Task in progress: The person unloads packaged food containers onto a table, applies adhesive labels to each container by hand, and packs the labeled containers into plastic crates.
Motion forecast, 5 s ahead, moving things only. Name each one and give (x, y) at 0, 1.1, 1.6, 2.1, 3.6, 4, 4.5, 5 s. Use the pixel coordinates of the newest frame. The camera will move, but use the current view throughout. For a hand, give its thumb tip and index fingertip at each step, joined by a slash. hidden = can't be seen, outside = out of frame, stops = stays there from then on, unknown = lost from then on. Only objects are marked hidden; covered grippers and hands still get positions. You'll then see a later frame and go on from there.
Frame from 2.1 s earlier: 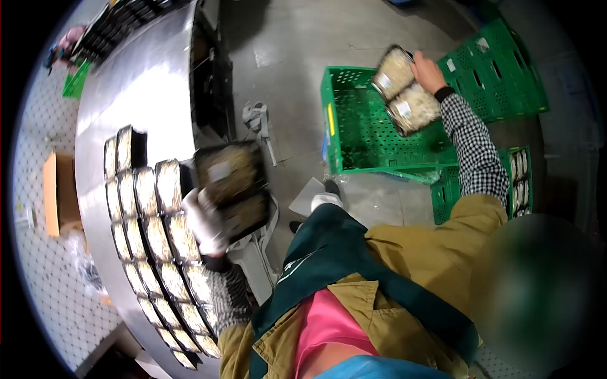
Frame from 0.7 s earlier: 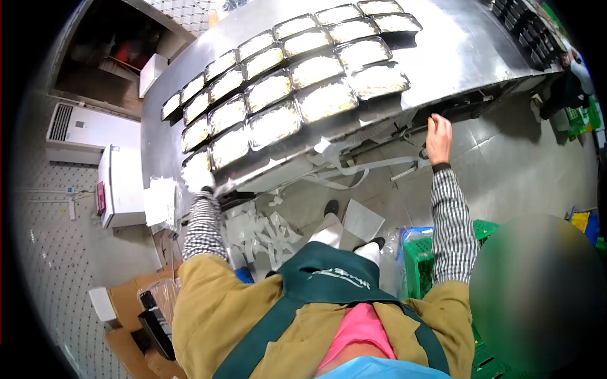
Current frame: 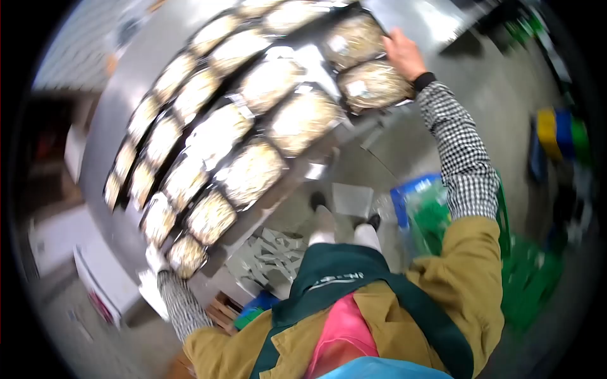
pair of wrapped sprout trays: (173, 237) (500, 250) (462, 232) (462, 232) (462, 232) hidden hidden hidden
pair of wrapped sprout trays: (365, 63) hidden (457, 260) (447, 248) (447, 248) (447, 248) hidden hidden
pair of wrapped sprout trays: (198, 199) (198, 199) (198, 199) (198, 199) (360, 201) (477, 225) (481, 211) (481, 211)
pair of wrapped sprout trays: (287, 102) (287, 102) (287, 102) (287, 102) (472, 284) (464, 297) (447, 236) hidden
left hand: (153, 241)/(155, 243) (504, 239)/(503, 234) (458, 228)/(455, 224) (450, 243)/(455, 233) (359, 205)/(349, 195) (492, 211)/(489, 205) (481, 212)/(487, 203) (204, 250)/(193, 247)
right hand: (387, 41)/(395, 41) (489, 275)/(491, 254) (469, 264)/(462, 263) (467, 232)/(472, 228) (484, 291)/(482, 293) (480, 293)/(475, 294) (467, 232)/(466, 231) (478, 183)/(478, 178)

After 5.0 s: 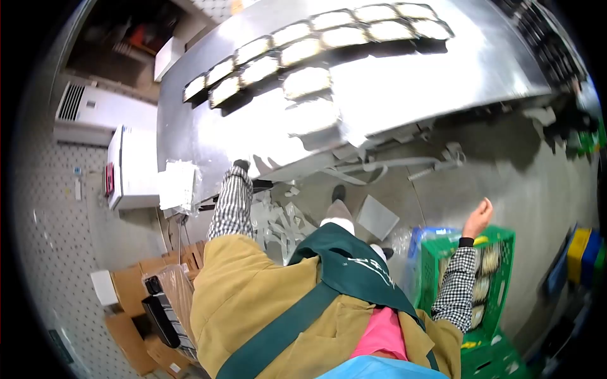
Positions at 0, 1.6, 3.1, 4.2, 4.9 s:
pair of wrapped sprout trays: (309, 99) (356, 139) (475, 328) hidden hidden
pair of wrapped sprout trays: (223, 81) (219, 96) (478, 305) hidden hidden
pair of wrapped sprout trays: (256, 61) (256, 61) (256, 61) (256, 61) (229, 102)
left hand: (237, 134)/(231, 131) (206, 92)/(206, 99) (487, 281)/(483, 283) (238, 75)/(222, 83) (209, 105)/(210, 108)
right hand: (481, 203)/(483, 200) (382, 127)/(384, 132) (458, 332)/(458, 322) (477, 170)/(479, 171) (294, 33)/(302, 35)

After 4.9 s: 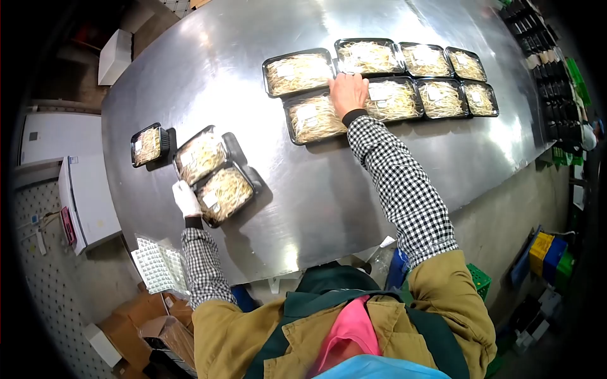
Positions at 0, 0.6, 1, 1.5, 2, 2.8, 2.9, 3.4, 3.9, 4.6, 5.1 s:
pair of wrapped sprout trays: (213, 174) (208, 182) (365, 232) (423, 326) (428, 326) hidden hidden hidden hidden hidden hidden
pair of wrapped sprout trays: (307, 95) (312, 133) (443, 321) (417, 367) (436, 358) (458, 306) hidden hidden hidden hidden hidden
pair of wrapped sprout trays: (379, 78) (379, 78) (379, 78) (379, 78) (379, 78) (379, 78) (379, 78) (377, 78) (319, 109) (333, 167) (445, 297)
pair of wrapped sprout trays: (433, 80) (433, 80) (433, 80) (433, 80) (433, 80) (433, 80) (433, 80) (433, 80) (425, 85) (461, 203) (456, 344)
left hand: (183, 180)/(184, 180) (185, 190)/(185, 194) (381, 236)/(372, 226) (446, 324)/(444, 319) (457, 325)/(455, 321) (373, 302)/(375, 295) (329, 293)/(325, 284) (345, 69)/(326, 71) (288, 98)/(285, 96) (313, 144)/(299, 134) (460, 290)/(459, 281)
right hand: (330, 80)/(340, 83) (352, 142)/(359, 141) (459, 335)/(456, 339) (434, 369)/(429, 370) (450, 358)/(445, 365) (471, 308)/(470, 308) (480, 300)/(480, 299) (464, 131)/(464, 129) (450, 76)/(456, 85) (482, 223)/(483, 224) (465, 352)/(465, 354)

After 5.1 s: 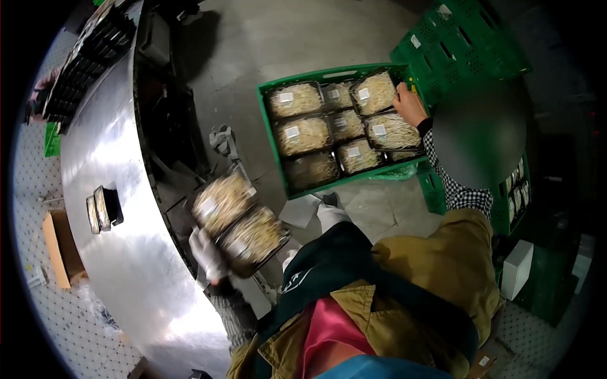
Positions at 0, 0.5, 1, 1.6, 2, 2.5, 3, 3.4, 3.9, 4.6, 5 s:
green crate with yellow latches: (340, 125) (340, 125) (340, 125) (340, 125) (340, 125) (340, 125) (340, 125) (340, 125) (340, 125) (345, 127) (364, 146)
pair of wrapped sprout trays: (239, 221) (356, 106) (351, 105) (351, 105) (351, 105) (351, 105) (351, 105) (351, 105) hidden hidden hidden
pair of wrapped sprout trays: (384, 112) (395, 98) (395, 98) (395, 98) (395, 98) (395, 98) (395, 98) (395, 98) (395, 98) hidden hidden
pair of wrapped sprout trays: (99, 210) (99, 210) (99, 210) (99, 210) (99, 210) (131, 197) (140, 226) (372, 164) (453, 143) hidden hidden
single wrapped sprout tray: outside outside outside outside outside (222, 350) (163, 296) (255, 203) (334, 156) hidden hidden
left hand: (203, 230)/(201, 227) (334, 93)/(325, 93) (313, 151)/(301, 136) (231, 325)/(234, 327) (227, 346)/(229, 350) (220, 343)/(221, 348) (181, 301)/(182, 300) (255, 233)/(255, 237) (337, 178)/(338, 177) (276, 135)/(268, 137) (276, 139)/(271, 144)
right hand: (397, 96)/(402, 95) (415, 132)/(414, 140) (395, 131)/(401, 134) (240, 119)/(246, 121) (140, 156)/(141, 145) (130, 165)/(133, 158) (176, 186)/(184, 185) (387, 144)/(400, 147) (442, 116)/(440, 121) (422, 107)/(426, 108) (443, 139)/(446, 153)

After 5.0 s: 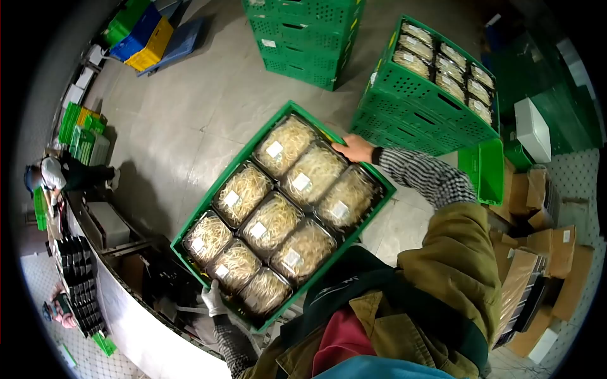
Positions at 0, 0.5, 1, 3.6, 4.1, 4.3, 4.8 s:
green crate with yellow latches: (280, 216) (364, 143) (454, 57) (412, 45) stops
left hand: (214, 279)/(215, 284) (210, 146)/(206, 163) outside (338, 347)/(338, 342) (253, 341)/(254, 338) (241, 341)/(243, 338) (238, 334)/(239, 333)
right hand: (335, 146)/(351, 155) (508, 130)/(507, 141) (529, 83)/(530, 93) (258, 210)/(262, 212) (202, 269)/(207, 267) (207, 263)/(212, 263) (239, 247)/(242, 250)

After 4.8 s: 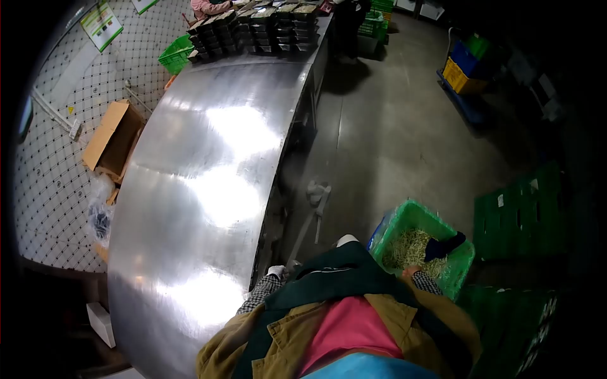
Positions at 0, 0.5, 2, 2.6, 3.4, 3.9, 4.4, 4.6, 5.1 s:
green collapsible crate: hidden hidden outside outside outside outside (448, 361) (456, 363) (460, 327)
left hand: (284, 265)/(287, 267) (299, 224)/(301, 230) (403, 325)/(403, 324) (438, 315)/(436, 315) (407, 340)/(404, 339) (435, 363)/(438, 361) (451, 361)/(457, 357) (454, 361)/(463, 353) (433, 325)/(434, 322)
right hand: (408, 266)/(405, 269) (407, 195)/(407, 200) (349, 360)/(346, 359) outside/(366, 378) outside outside (445, 370)/(458, 361) (455, 370)/(469, 356) (489, 301)/(486, 296)

